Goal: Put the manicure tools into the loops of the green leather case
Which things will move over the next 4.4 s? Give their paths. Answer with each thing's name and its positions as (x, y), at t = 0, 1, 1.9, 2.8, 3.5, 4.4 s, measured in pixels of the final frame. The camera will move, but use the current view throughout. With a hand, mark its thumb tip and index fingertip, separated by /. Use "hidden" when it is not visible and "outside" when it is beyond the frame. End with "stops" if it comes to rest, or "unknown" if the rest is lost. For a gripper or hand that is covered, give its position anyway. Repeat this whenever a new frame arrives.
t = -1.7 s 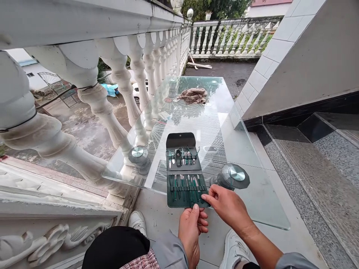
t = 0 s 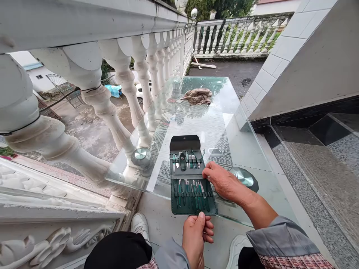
green leather manicure case: (190, 176) (191, 187) stops
green flat tweezers and file bunch: (205, 192) (206, 205) (207, 205) (206, 205) (206, 203) (210, 181)
pair of slim green manicure sticks: (197, 194) (197, 206) stops
slim green cuticle pusher: (191, 194) (191, 204) stops
slim green steel-tipped tool: (186, 192) (186, 201) stops
slim green manicure picks: (180, 193) (179, 201) stops
thin dark green manicure pick: (176, 194) (174, 202) stops
green cuticle nippers: (199, 161) (204, 171) stops
small green nail clipper: (195, 161) (198, 171) stops
small green slanted nail clipper: (191, 162) (194, 171) stops
large green nail clipper: (183, 161) (186, 169) stops
left hand: (204, 210)/(207, 220) (206, 229)/(208, 238) (210, 224)/(201, 214) (208, 226)/(197, 212) (210, 226)/(199, 211) (210, 228)/(199, 214)
right hand: (210, 178)/(205, 181) (214, 187)/(211, 190) (213, 187)/(217, 191) (217, 187)/(215, 189) (203, 190)/(205, 195) (214, 169)/(214, 174)

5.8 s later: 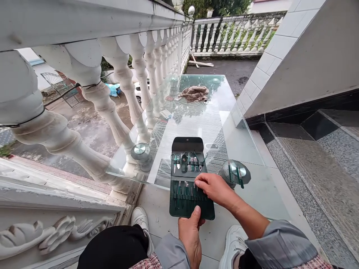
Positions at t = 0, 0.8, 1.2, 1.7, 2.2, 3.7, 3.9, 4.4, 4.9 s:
pair of slim green manicure sticks: (196, 191) (212, 169) (235, 173) stops
slim green cuticle pusher: (190, 193) (187, 191) (188, 191) (188, 191) (188, 190) (229, 172) stops
left hand: (199, 205)/(190, 199) (200, 209)/(191, 201) (202, 208)/(192, 200) (202, 209)/(191, 200) (193, 204)/(187, 195) (190, 203)/(186, 198) (190, 202)/(186, 197) (186, 201)/(181, 195) (187, 203)/(184, 197)
right hand: (197, 182)/(196, 187) (213, 158)/(215, 161) (235, 166)/(239, 169) (234, 162)/(233, 162) (193, 186)/(192, 190) (226, 163)/(232, 167) (226, 161)/(229, 164) (205, 168)/(203, 171) (184, 183)/(185, 185)

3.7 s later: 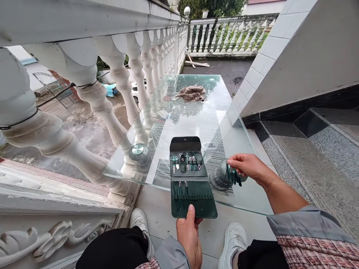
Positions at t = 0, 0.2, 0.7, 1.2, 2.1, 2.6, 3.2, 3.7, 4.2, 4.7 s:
slim green steel-tipped tool: (186, 191) (187, 190) (186, 191) (182, 189) (227, 172) (223, 174) stops
slim green manicure picks: (180, 191) (180, 191) (180, 191) (179, 192) (181, 192) (181, 191) (179, 191) (182, 180) (221, 172) (221, 173)
left hand: (190, 203)/(185, 198) (190, 202)/(186, 197) (186, 201)/(181, 195) (187, 203)/(184, 197) (187, 203)/(182, 198) (186, 203)/(184, 197) (182, 201)/(179, 196) stops
right hand: (224, 162)/(230, 166) (225, 160)/(228, 163) (204, 168)/(202, 170) (184, 183)/(185, 185) (226, 162)/(226, 164) (221, 161)/(220, 160) (179, 181)/(180, 185) (184, 167)/(183, 167) (219, 160)/(220, 160) (216, 161)/(216, 163)

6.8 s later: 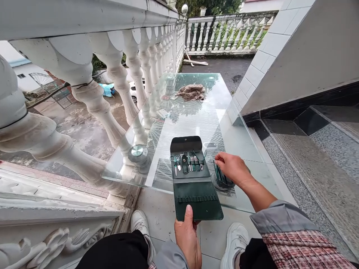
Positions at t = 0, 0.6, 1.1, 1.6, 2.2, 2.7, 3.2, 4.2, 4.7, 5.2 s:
green cuticle nippers: (201, 162) (201, 163) (201, 162) (202, 161) (201, 161) (201, 161) (202, 160) (204, 154) (215, 139) (216, 138)
left hand: (186, 204)/(183, 199) (204, 217)/(203, 218) (229, 214)/(226, 193) (226, 215)/(219, 186) (227, 215)/(218, 186) (226, 213)/(218, 186) (226, 215)/(218, 186) stops
right hand: (219, 160)/(216, 162) (216, 165)/(214, 166) (209, 149)/(206, 151) (204, 149)/(203, 152) (205, 150)/(203, 149) (204, 150)/(202, 150) (203, 148)/(202, 148) (205, 143)/(206, 144) (221, 132)/(222, 133) unknown

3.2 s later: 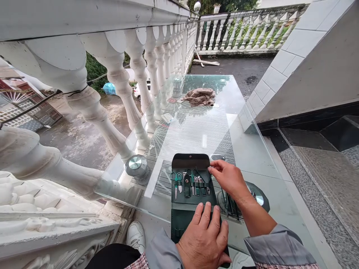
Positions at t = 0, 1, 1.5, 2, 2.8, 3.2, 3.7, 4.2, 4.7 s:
green cuticle nippers: (208, 182) (211, 178) (226, 160) stops
small green nail clipper: (202, 186) (202, 186) (202, 186) (202, 186) (201, 182) (203, 164) (222, 163) stops
small green slanted nail clipper: (197, 187) (197, 187) (197, 187) (197, 187) (197, 187) (197, 187) (197, 187) (196, 184) (217, 155)
right hand: (210, 168)/(209, 167) (213, 164)/(214, 164) (233, 152)/(235, 152) unknown

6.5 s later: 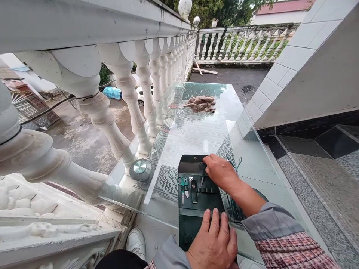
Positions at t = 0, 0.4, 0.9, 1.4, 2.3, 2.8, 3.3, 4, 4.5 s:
small green-handled scissors: (203, 177) (221, 167) (219, 164) (218, 162) (224, 161) stops
large green nail clipper: (194, 189) (194, 189) (194, 189) (194, 189) (193, 188) (207, 163) (216, 171) (222, 168) (222, 168)
left hand: (244, 268)/(234, 228) (241, 267)/(234, 228) (244, 266)/(234, 228) (243, 266)/(233, 228) (243, 267)/(232, 226) (241, 266)/(233, 227) (235, 258)/(232, 227) (241, 264)/(233, 228) (241, 263)/(233, 233)
right hand: (211, 165)/(206, 165) (231, 160)/(226, 162) (216, 163)/(211, 164) (221, 162)/(215, 162) (189, 176)/(191, 176) (212, 153)/(209, 153) (213, 159)/(209, 161) (190, 173)/(188, 174) (188, 177)/(187, 178)

